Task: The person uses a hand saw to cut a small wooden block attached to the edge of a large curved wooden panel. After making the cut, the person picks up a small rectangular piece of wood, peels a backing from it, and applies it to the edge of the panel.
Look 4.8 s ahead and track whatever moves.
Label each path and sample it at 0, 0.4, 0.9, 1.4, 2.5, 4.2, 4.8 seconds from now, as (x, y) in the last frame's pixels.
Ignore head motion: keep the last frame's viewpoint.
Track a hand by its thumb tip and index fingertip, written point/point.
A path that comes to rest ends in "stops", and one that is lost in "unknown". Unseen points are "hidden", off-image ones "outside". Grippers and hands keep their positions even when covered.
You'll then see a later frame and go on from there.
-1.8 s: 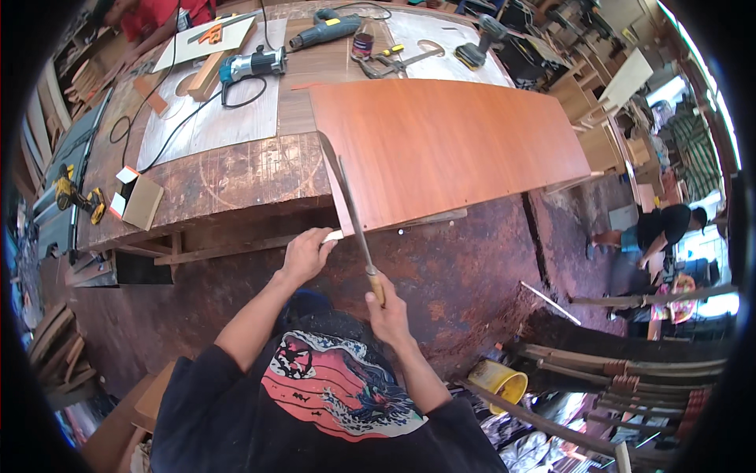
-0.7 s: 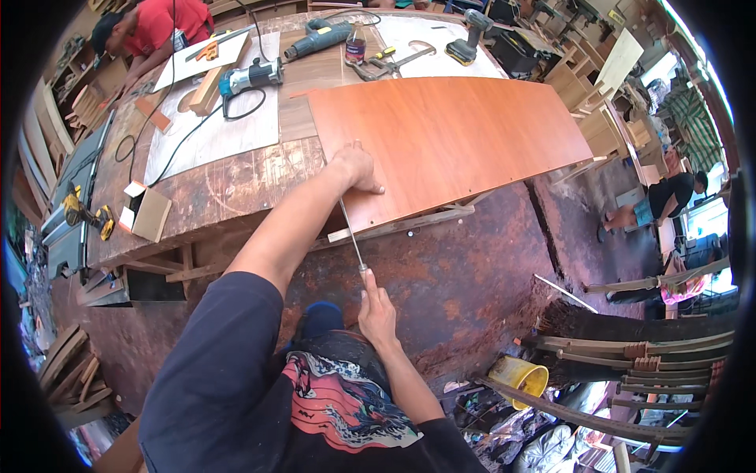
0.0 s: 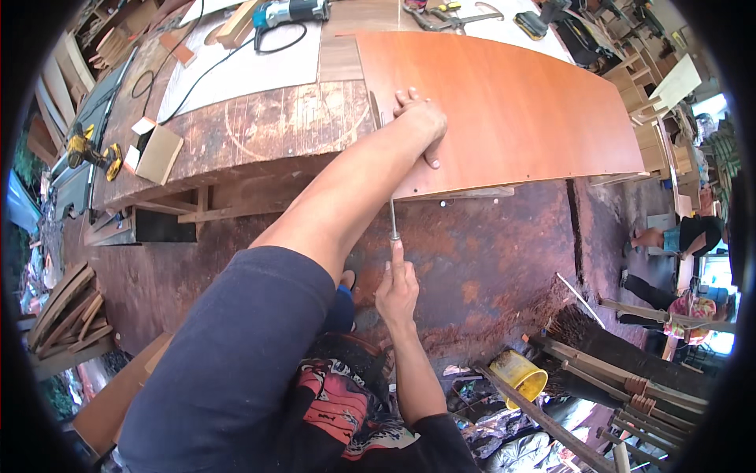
hand saw with wooden handle: (393, 219) (396, 230) (393, 224) (380, 216) (372, 217) (390, 212) (393, 238)
left hand: (433, 165)/(425, 109) (435, 165)/(426, 107) (435, 164)/(428, 107) (425, 162)/(409, 112) (416, 158)/(408, 103) (433, 157)/(423, 126) (433, 162)/(426, 115)
right hand: (389, 266)/(400, 238) (392, 279)/(402, 253) (392, 277)/(402, 251) (384, 270)/(395, 244) (382, 276)/(386, 249) (386, 262)/(397, 234) (389, 286)/(400, 263)

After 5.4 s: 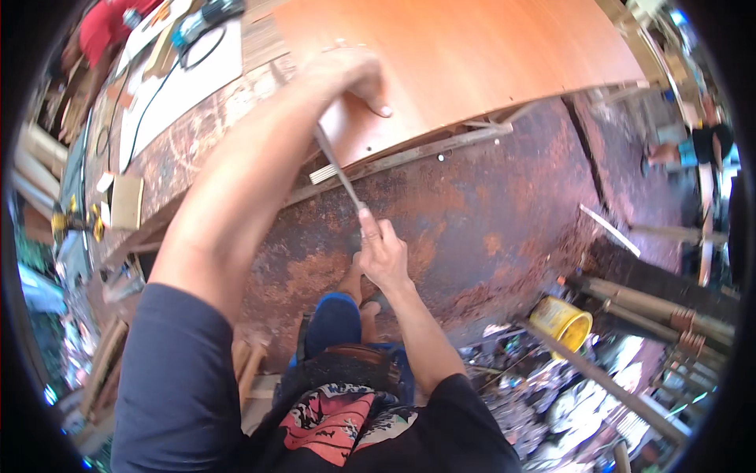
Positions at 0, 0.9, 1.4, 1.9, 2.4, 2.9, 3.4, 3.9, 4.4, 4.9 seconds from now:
hand saw with wooden handle: (345, 181) (335, 193) (342, 192) (352, 157) (339, 143) (342, 130) (354, 139) (343, 106) (357, 128) (352, 115)
small pale wooden block: (323, 174) (323, 174) (323, 174) (336, 167) (324, 152) (327, 154) (332, 155) (321, 157) stops
left hand: (381, 114)/(362, 75) (371, 111)/(347, 66) (405, 95)/(401, 55) (327, 177)/(324, 169) (310, 163)/(317, 158) (312, 166)/(319, 160) (318, 167)/(322, 162) (325, 166)/(318, 155) stops
right hand: (366, 238)/(361, 212) (365, 245)/(357, 222) (371, 248)/(370, 226) (366, 213)/(372, 202) (353, 195)/(363, 187) (351, 191)/(365, 190) (352, 194)/(367, 197) (351, 185)/(366, 187) stops

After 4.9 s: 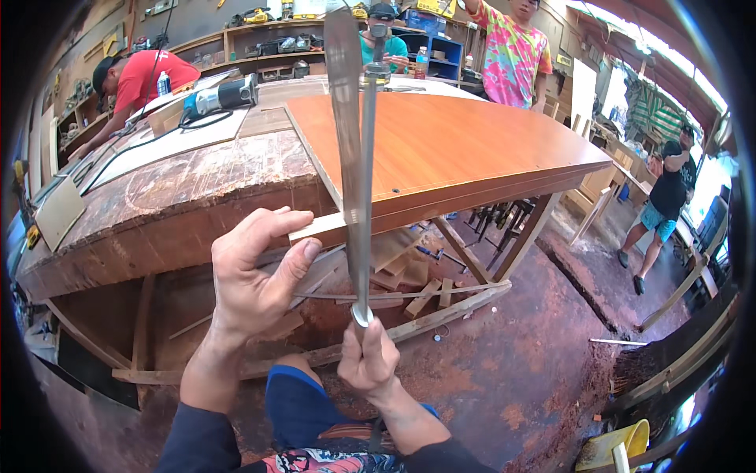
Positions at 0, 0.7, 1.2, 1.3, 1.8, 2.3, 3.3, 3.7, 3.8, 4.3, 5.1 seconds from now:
hand saw with wooden handle: (356, 201) (355, 218) (346, 188) (358, 225) (370, 249) (356, 212) (377, 232) (371, 204) (362, 187) (369, 218) (367, 228)
small pale wooden block: (317, 226) (313, 224) (308, 227) (315, 228) (325, 226) (313, 226) (323, 245) (324, 240) stops
left hand: (313, 243)/(304, 218) (314, 240)/(305, 217) (308, 238)/(299, 216) (308, 240)/(300, 217) (314, 239)/(307, 217) (305, 236)/(300, 215) (312, 260)/(308, 231) (311, 261)/(310, 233) (312, 262)/(311, 234) (309, 259)/(308, 230) (304, 255)/(305, 227)
right hand: (344, 330)/(375, 310) (344, 336)/(371, 316) (342, 328)/(370, 300) (344, 347)/(370, 326) (347, 357)/(375, 342) (341, 344)/(369, 321) (360, 363)/(390, 341) (351, 339)/(384, 311) (352, 332)/(384, 296) (349, 353)/(374, 324) (341, 347)/(372, 324)

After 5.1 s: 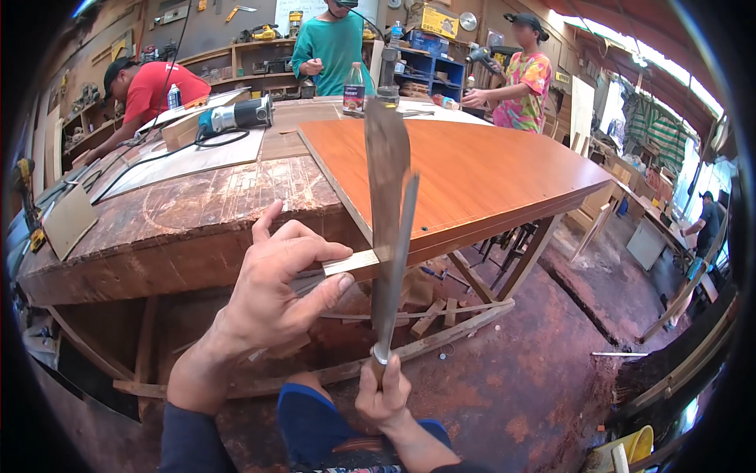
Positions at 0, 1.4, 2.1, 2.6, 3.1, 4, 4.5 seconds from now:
hand saw with wooden handle: (390, 254) (541, 389) (582, 265) (211, 199) (182, 200) (206, 136) (206, 136)
large orange-brown wooden panel: (461, 171) (461, 171) (461, 171) (461, 171) (461, 171) (515, 173) (499, 171)
left hand: (341, 281)/(341, 255) (394, 303)/(371, 241) (365, 387)/(353, 353) (167, 363)/(171, 363) (122, 306)/(113, 298) (318, 267)/(296, 277) (342, 271)/(321, 282)
right hand: (363, 365)/(396, 342) (481, 427)/(505, 410) (528, 374)/(516, 343) (232, 293)/(237, 291) (517, 386)/(507, 389) (550, 219)/(550, 233) (544, 228)/(547, 236)

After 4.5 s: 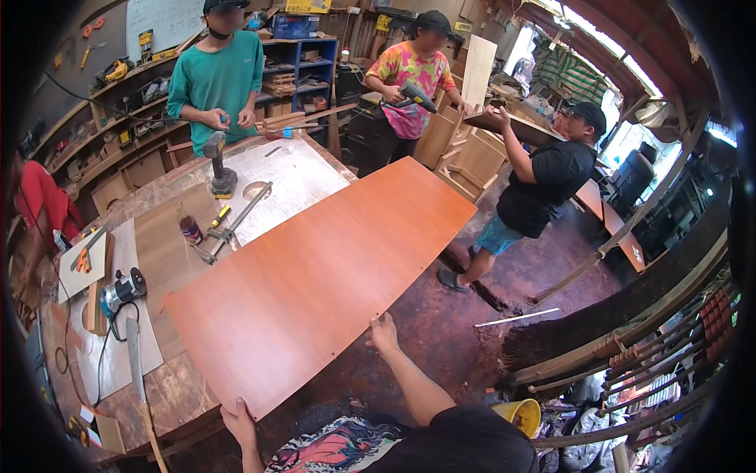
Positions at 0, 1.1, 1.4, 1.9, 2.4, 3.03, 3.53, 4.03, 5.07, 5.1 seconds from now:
large orange-brown wooden panel: (325, 278) (341, 265) (349, 260) (351, 258) (344, 206) (326, 201) (352, 232) (362, 256) (337, 267) (344, 265)
left hand: (237, 397)/(230, 396) (234, 399)/(225, 408) (231, 405)/(226, 421) (208, 416)/(213, 417) (110, 344)/(113, 349) (100, 345)/(103, 336) (134, 397)/(135, 389) (219, 424)/(216, 421) (225, 421)/(224, 427) (225, 425)/(224, 432)
right hand: (371, 314)/(381, 308) (405, 282)/(402, 284) (413, 268)/(411, 269) (419, 257)/(414, 259) (418, 159)/(413, 162) (419, 140)/(407, 150) (439, 178)/(422, 183) (435, 256)/(415, 263) (433, 265)/(414, 273) (431, 265)/(413, 273)

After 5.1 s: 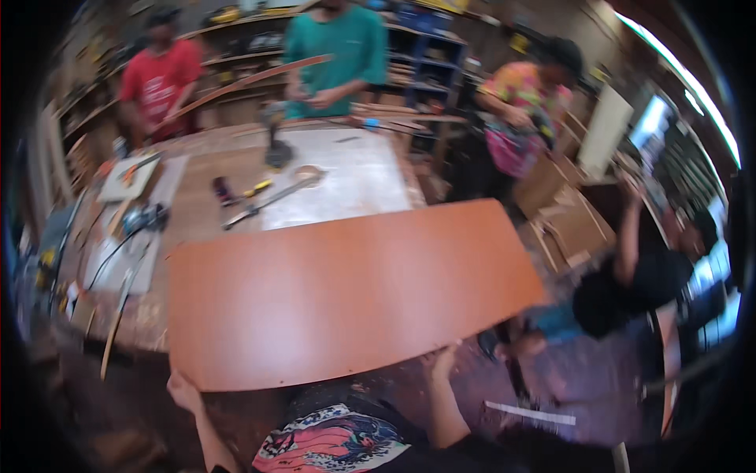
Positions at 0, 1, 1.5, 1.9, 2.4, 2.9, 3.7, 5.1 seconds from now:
large orange-brown wooden panel: (354, 296) (365, 296) (366, 296) (343, 297) (313, 299) (299, 306) (321, 295) (220, 314)
short orange-brown edge strip: hidden hidden hidden hidden hidden (171, 252) (171, 252) (238, 340)
left hand: (174, 368)/(172, 372) (170, 365)/(169, 372) (170, 365)/(169, 371) (175, 367)/(173, 370) (177, 369)/(171, 368) (178, 370)/(173, 371) (160, 294)/(156, 288) (170, 348)/(171, 346)
right hand: (458, 337)/(437, 333) (456, 336)/(432, 336) (457, 337)/(432, 336) (462, 337)/(445, 335) (466, 333)/(447, 328) (467, 329)/(448, 324) (472, 340)/(458, 340) (193, 351)/(188, 324)

